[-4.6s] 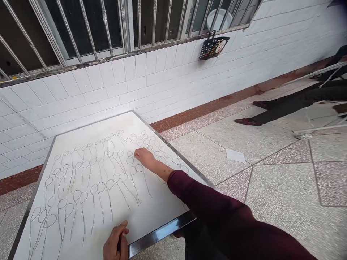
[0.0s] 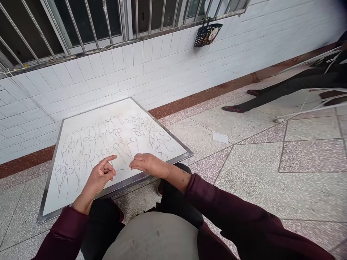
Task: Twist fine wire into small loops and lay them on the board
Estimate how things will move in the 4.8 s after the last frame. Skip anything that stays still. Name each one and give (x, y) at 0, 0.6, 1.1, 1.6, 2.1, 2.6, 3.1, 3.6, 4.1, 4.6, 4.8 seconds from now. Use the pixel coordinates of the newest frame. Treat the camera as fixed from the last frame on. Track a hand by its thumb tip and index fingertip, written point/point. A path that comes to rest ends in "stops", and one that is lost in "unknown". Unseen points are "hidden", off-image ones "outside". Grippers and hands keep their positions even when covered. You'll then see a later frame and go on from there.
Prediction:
fine wire loop with twisted tail: (124, 169) (125, 172) (125, 173) (125, 171) (126, 157) (125, 166) (122, 171) (122, 173) (128, 172) (126, 174) (126, 175)
left hand: (115, 171)/(116, 156) (121, 173)/(120, 157) (124, 173)/(124, 157) (124, 172)/(128, 156) (123, 158)/(116, 148) (123, 162)/(116, 154) (121, 168)/(114, 157) (118, 168)/(110, 158) (128, 171)/(117, 158) (123, 170)/(113, 159) (121, 171)/(111, 161)
right hand: (132, 166)/(129, 171) (133, 172)/(131, 173) (134, 172)/(128, 174) (135, 173)/(126, 174) (135, 164)/(129, 160) (130, 170)/(127, 167) (130, 179)/(124, 174) (133, 178)/(126, 177) (132, 176)/(129, 177) (129, 180)/(128, 177) (129, 180)/(129, 179)

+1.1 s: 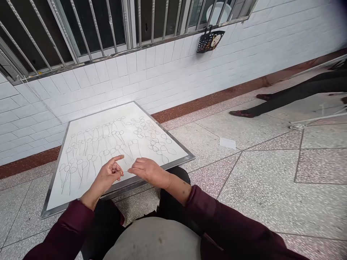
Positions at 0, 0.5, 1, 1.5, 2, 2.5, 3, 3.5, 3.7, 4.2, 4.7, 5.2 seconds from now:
fine wire loop with twisted tail: (125, 171) (124, 169) (126, 156) (125, 164) (123, 169) (122, 170) (128, 170) (126, 172) (126, 173) (124, 169) stops
left hand: (123, 171)/(124, 156) (124, 170)/(128, 156) (123, 156)/(117, 148) (123, 161)/(117, 154) (120, 166)/(114, 156) (117, 166)/(110, 157) (127, 169)/(118, 157) (122, 168)/(113, 158) (121, 169)/(112, 159) (121, 165)/(112, 156) stops
right hand: (133, 171)/(128, 172) (134, 172)/(126, 172) (134, 163)/(128, 160) (129, 169)/(126, 166) (129, 177)/(123, 172) (131, 177)/(125, 175) (131, 175)/(128, 175) (129, 178)/(128, 175) (128, 179)/(128, 178) (129, 174)/(126, 174) (129, 173)/(129, 175) (131, 174)/(126, 173)

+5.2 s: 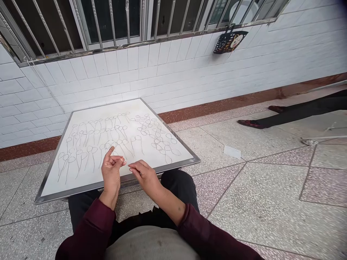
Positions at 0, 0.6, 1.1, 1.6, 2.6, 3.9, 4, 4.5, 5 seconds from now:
fine wire loop with twisted tail: (125, 162) (124, 163) (124, 164) (126, 166) (136, 149) (133, 143) stops
thin dark wire loop: hidden hidden hidden hidden hidden hidden hidden (147, 133) (142, 141)
left hand: (123, 157)/(114, 147) (120, 158)/(111, 149) (120, 159)/(112, 149) (122, 160)/(114, 149) (111, 162)/(109, 157) (115, 169)/(117, 163) stops
right hand: (132, 168)/(127, 167) (131, 170)/(127, 168) (134, 171)/(129, 170) (132, 174)/(129, 171) (139, 151)/(138, 153) (145, 128)/(144, 131) (151, 130)/(150, 133) (149, 136)/(148, 137) unknown

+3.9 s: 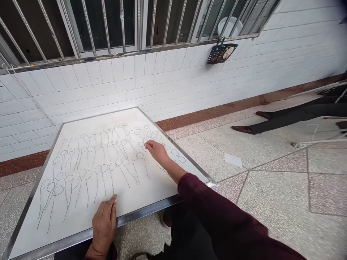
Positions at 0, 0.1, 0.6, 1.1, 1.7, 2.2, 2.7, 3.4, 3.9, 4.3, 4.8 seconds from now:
thin dark wire loop: hidden hidden (149, 150) (147, 165) (140, 212) (139, 237) (136, 247) (145, 226) (143, 226) (141, 229) (145, 244)
left hand: (114, 205)/(116, 195) (114, 205)/(116, 195) (113, 205)/(116, 195) (112, 205)/(115, 195) (129, 206)/(119, 186) (128, 234)/(123, 208) (128, 231)/(123, 211) (135, 231)/(129, 207) (139, 232)/(133, 208) (137, 233)/(131, 206) (137, 257)/(138, 222)
right hand: (147, 145)/(146, 148) (154, 148)/(153, 151) (152, 154)/(150, 154) unknown

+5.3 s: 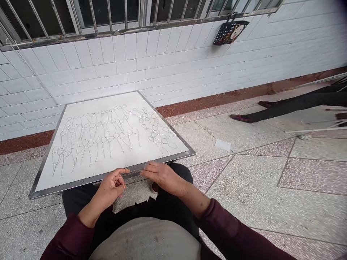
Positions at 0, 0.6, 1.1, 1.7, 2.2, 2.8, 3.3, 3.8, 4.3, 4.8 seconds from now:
thin dark wire loop: (133, 179) (130, 178) (129, 182) (131, 184) (130, 183) (127, 166) (123, 160) (122, 162) (126, 164) (130, 167)
left hand: (127, 188)/(130, 171) (129, 185)/(131, 167) (128, 190)/(133, 170) (127, 198)/(137, 176) (126, 191)/(135, 171) (125, 165)/(122, 154) (122, 165)/(119, 155) (124, 166)/(121, 158) (128, 168)/(125, 159) (131, 170)/(130, 160)
right hand: (146, 174)/(138, 177) (136, 175)/(128, 177) (136, 179)/(134, 188) (138, 189)/(137, 198) unknown

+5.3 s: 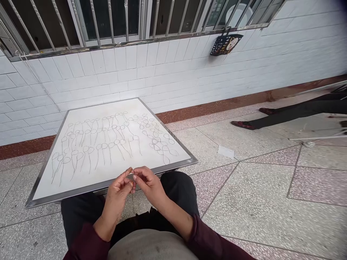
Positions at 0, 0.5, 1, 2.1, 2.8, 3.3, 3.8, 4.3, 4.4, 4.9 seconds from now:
thin dark wire loop: (132, 179) (132, 179) (134, 181) (134, 182) (135, 181) (133, 178) (130, 177) (121, 173) (120, 173) (94, 170)
left hand: (133, 180)/(132, 168) (134, 182)/(130, 168) (135, 185)/(132, 170) (134, 186)/(128, 167) (134, 184)/(126, 167) (134, 181)/(126, 166) (130, 178)/(125, 167) (122, 176)/(115, 165) (121, 176)/(114, 165) (95, 167)/(87, 159)
right hand: (134, 176)/(132, 174) (135, 176)/(130, 172) (138, 175)/(133, 173) (134, 174)/(129, 175) (137, 173)/(131, 172) (135, 176)/(132, 170) (133, 174)/(130, 168) (123, 184)/(123, 186) (121, 186)/(123, 186) (123, 197)/(125, 200)

